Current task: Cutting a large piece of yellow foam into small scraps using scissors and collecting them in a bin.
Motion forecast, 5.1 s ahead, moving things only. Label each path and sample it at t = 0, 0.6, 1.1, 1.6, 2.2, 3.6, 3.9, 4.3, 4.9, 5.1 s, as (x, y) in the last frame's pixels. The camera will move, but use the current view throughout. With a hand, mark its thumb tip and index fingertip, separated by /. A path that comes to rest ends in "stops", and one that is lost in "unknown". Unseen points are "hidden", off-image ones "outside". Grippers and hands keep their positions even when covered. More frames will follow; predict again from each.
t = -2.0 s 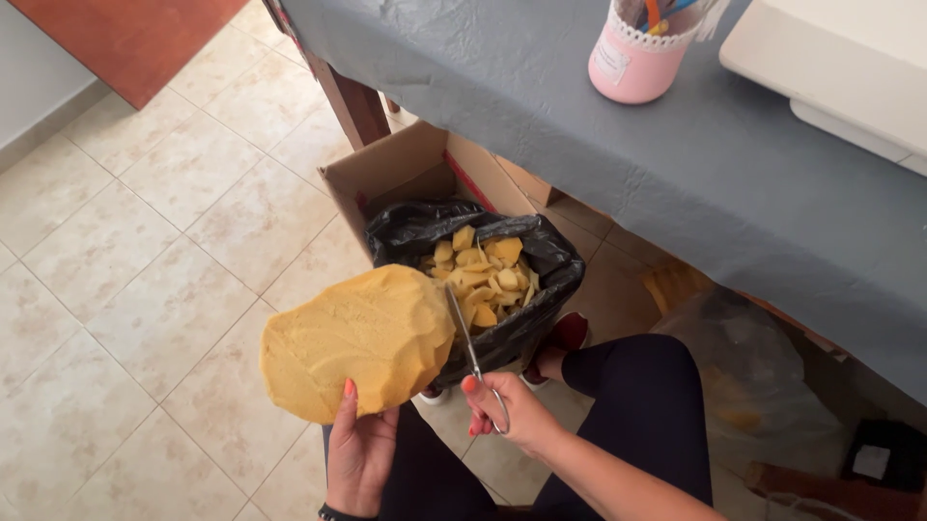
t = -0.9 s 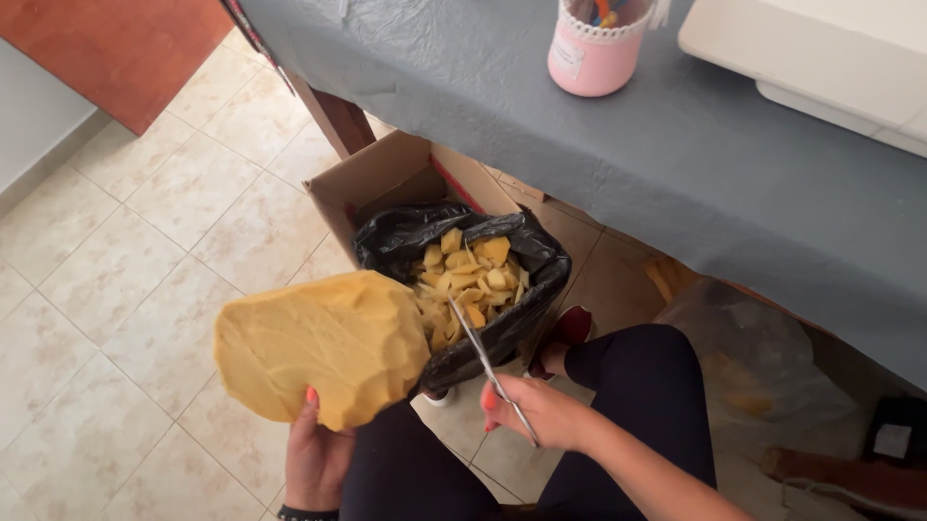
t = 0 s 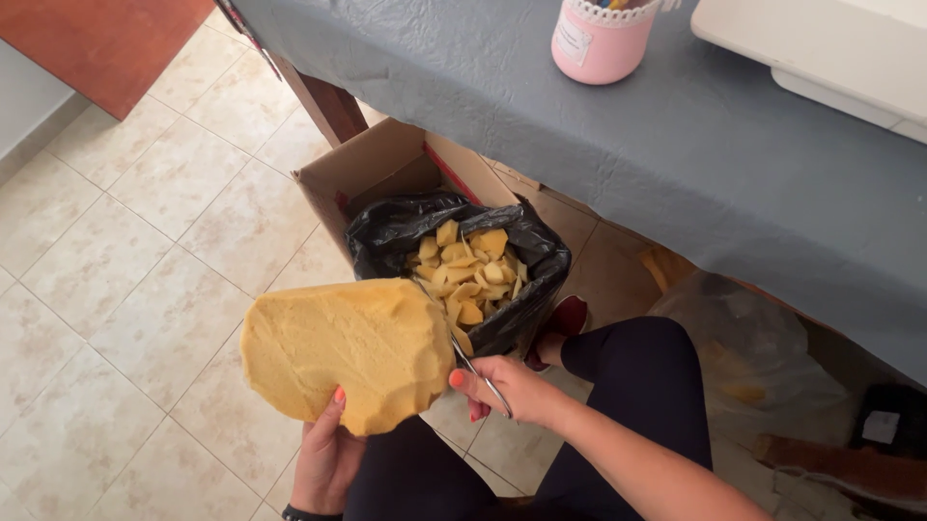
large yellow foam piece: (348, 353) (343, 344) (307, 355) (311, 363) (331, 347) (337, 355) (343, 359) (348, 345) (345, 343) (330, 346)
metal scissors: (463, 359) (459, 334) (470, 363) (461, 349) (470, 343) (486, 339) (478, 353) (474, 350) (484, 342) (494, 338)
left hand: (340, 394)/(333, 360) (328, 379)/(327, 349) (313, 396)/(291, 358) (336, 404)/(304, 363) (334, 379)/(321, 351) (332, 389)/(326, 358) (332, 396)/(328, 352) (332, 379)/(330, 347) (326, 371)/(329, 345) (313, 381)/(313, 341)
right hand: (450, 373)/(474, 407) (449, 351)/(480, 385) (448, 403)/(493, 384) (444, 386)/(493, 374) (460, 373)/(500, 389) (468, 366)/(493, 374) (468, 413)/(495, 362) (464, 389)/(504, 386) (471, 373)/(499, 390) (481, 369)/(497, 380)

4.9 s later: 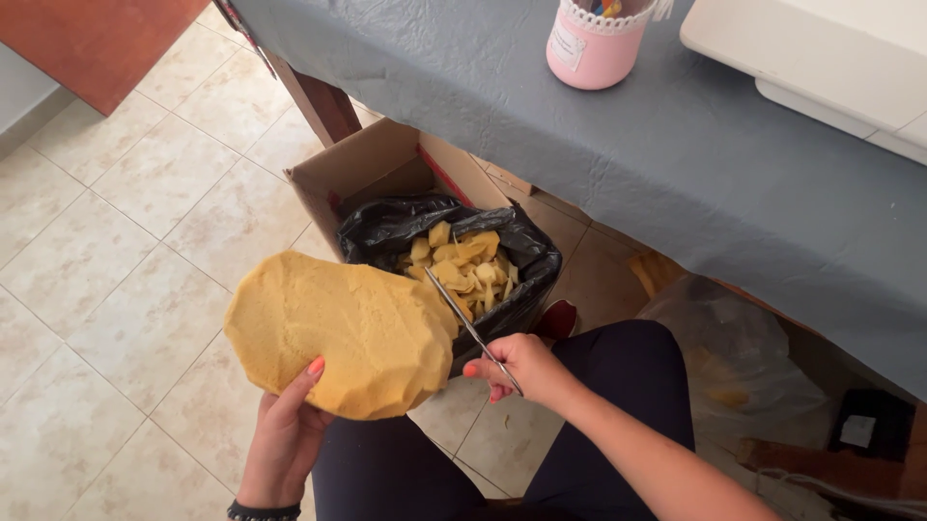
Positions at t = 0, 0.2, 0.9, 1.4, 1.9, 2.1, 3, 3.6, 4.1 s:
large yellow foam piece: (338, 334) (323, 337) (330, 348) (346, 332) (278, 330) (279, 329) (407, 382) (385, 393) (344, 413)
metal scissors: (477, 336) (487, 332) (459, 352) (467, 354) (500, 335) (492, 342) (553, 317) (528, 311) (473, 359)
left hand: (319, 362)/(322, 337) (305, 372)/(305, 333) (322, 383)/(317, 342) (322, 358)/(327, 332) (266, 373)/(258, 324) (276, 377)/(266, 328) (347, 409)/(326, 327) (336, 459)/(325, 411) (322, 482)/(292, 421)
right hand: (463, 366)/(491, 383) (473, 362)/(489, 374) (446, 388)/(472, 395) (450, 379)/(488, 406) (501, 351)/(484, 381) (477, 375)/(459, 364) (490, 374)/(484, 330) (495, 361)/(493, 337) (445, 393)/(483, 374)

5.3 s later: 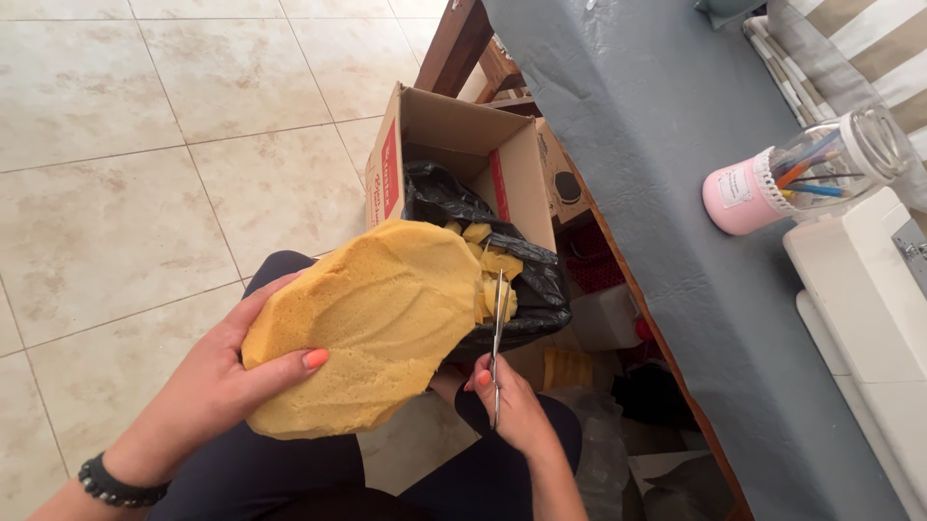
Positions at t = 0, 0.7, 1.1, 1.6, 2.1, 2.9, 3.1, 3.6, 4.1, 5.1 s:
large yellow foam piece: (366, 330) (368, 345) (369, 341) (371, 331) (373, 322) (364, 335) (365, 329) (359, 322) (344, 305) (347, 313)
metal scissors: (495, 349) (481, 350) (505, 343) (493, 335) (499, 328) (489, 349) (484, 347) (493, 345) (483, 353) (491, 362)
left hand: (321, 355)/(319, 277) (324, 352)/(334, 299) (329, 343)/(341, 288) (338, 328)/(366, 270) (351, 296)/(362, 267) (296, 340)/(326, 297) (299, 326)/(325, 291) (298, 311)/(318, 283) (276, 319)/(297, 289) (276, 304)/(302, 281)
right hand: (476, 374)/(476, 380) (461, 370)/(467, 387) (482, 374)/(500, 376) (463, 365)/(503, 358) (480, 360)/(500, 380) (461, 385)/(507, 384) (462, 376)/(482, 393) (476, 370)/(482, 388) (465, 385)/(469, 384) (481, 395)/(479, 386)

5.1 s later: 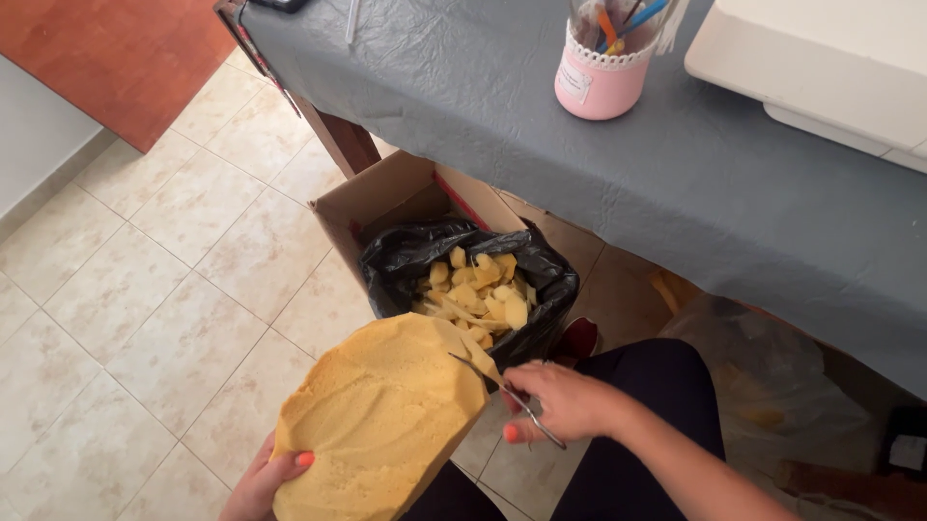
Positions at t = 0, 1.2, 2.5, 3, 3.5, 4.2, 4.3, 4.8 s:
large yellow foam piece: (380, 420) (380, 403) hidden hidden (700, 361) (405, 414) (388, 426) (393, 443)
metal scissors: (507, 389) (501, 362) hidden hidden (891, 440) (452, 287) (517, 318) (519, 408)
left hand: (310, 458)/(332, 418) (313, 411)/(339, 397) (490, 336)/(519, 319) (477, 338)/(512, 323) (467, 316)/(495, 304) (347, 458)/(344, 359) (337, 465)/(324, 390) (318, 452)/(319, 394)
right hand: (502, 435)/(519, 412) (483, 375)/(523, 398) unknown

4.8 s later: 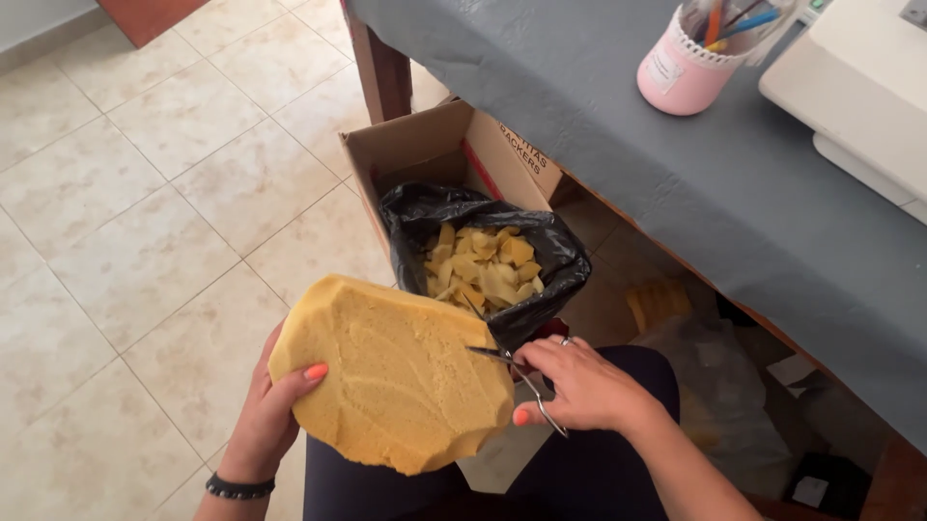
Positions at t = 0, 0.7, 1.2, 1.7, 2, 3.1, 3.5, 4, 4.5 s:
large yellow foam piece: (391, 375) (400, 342) (375, 350) (363, 342) (371, 332) (365, 327) (368, 326) (351, 323) (351, 318)
metal scissors: (516, 368) (512, 321) (516, 356) (497, 345) (494, 339) (483, 337) (478, 334) (481, 335) (477, 352)
left hand: (321, 367)/(324, 315) (331, 334)/(335, 305) (302, 347)/(312, 308) (297, 357)/(304, 323) (311, 351)/(318, 317) (316, 362)/(312, 326) (313, 359)/(321, 328) (295, 356)/(294, 320) (295, 356)/(303, 324)
right hand: (512, 421)/(523, 377) (512, 354)/(537, 361) (516, 400)/(528, 376) (487, 389)/(527, 381) (480, 374)/(509, 383) (459, 374)/(505, 362) (459, 367)/(487, 379) (468, 359)/(484, 386) (472, 368)/(471, 385)

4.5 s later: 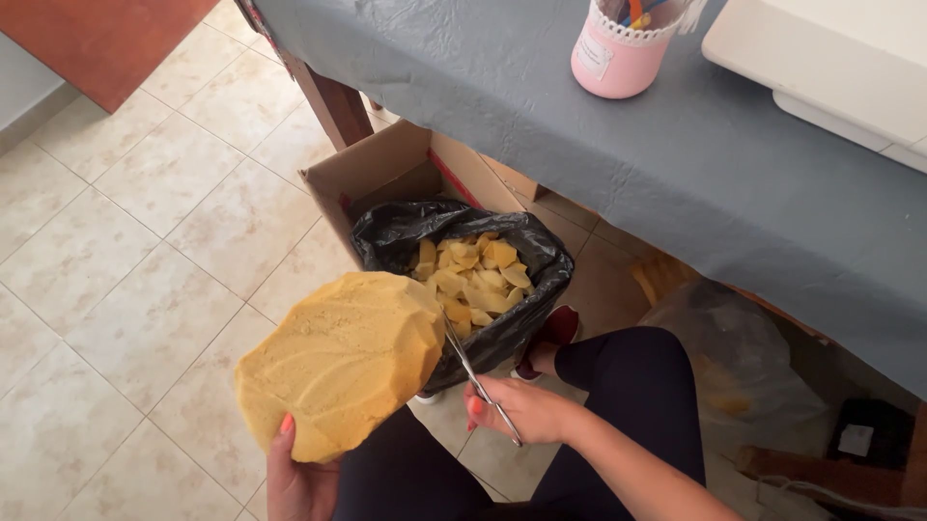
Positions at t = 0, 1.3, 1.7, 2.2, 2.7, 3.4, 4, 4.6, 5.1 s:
large yellow foam piece: (342, 365) (354, 379) (374, 385) (370, 371) (336, 352) (347, 371) (338, 377) (344, 371) (344, 364)
metal scissors: (474, 379) (486, 361) (473, 354) (479, 345) (484, 357) (472, 357) (485, 345) (473, 353) (470, 357)
left hand: (289, 417)/(295, 380) (291, 409)/(312, 379) (306, 402)/(335, 385) (303, 390)/(328, 373) (294, 409)/(260, 371) (326, 431)/(267, 392) (301, 429)/(256, 397) (321, 433)/(278, 386) (300, 411)/(278, 376)
right hand: (468, 399)/(474, 412) (473, 406)/(495, 369) (470, 425)/(486, 361) (463, 375)/(498, 383) (469, 406)/(505, 381) (464, 381)/(500, 398) (472, 369)/(490, 397) (456, 391)/(499, 387) (453, 379)/(486, 411)

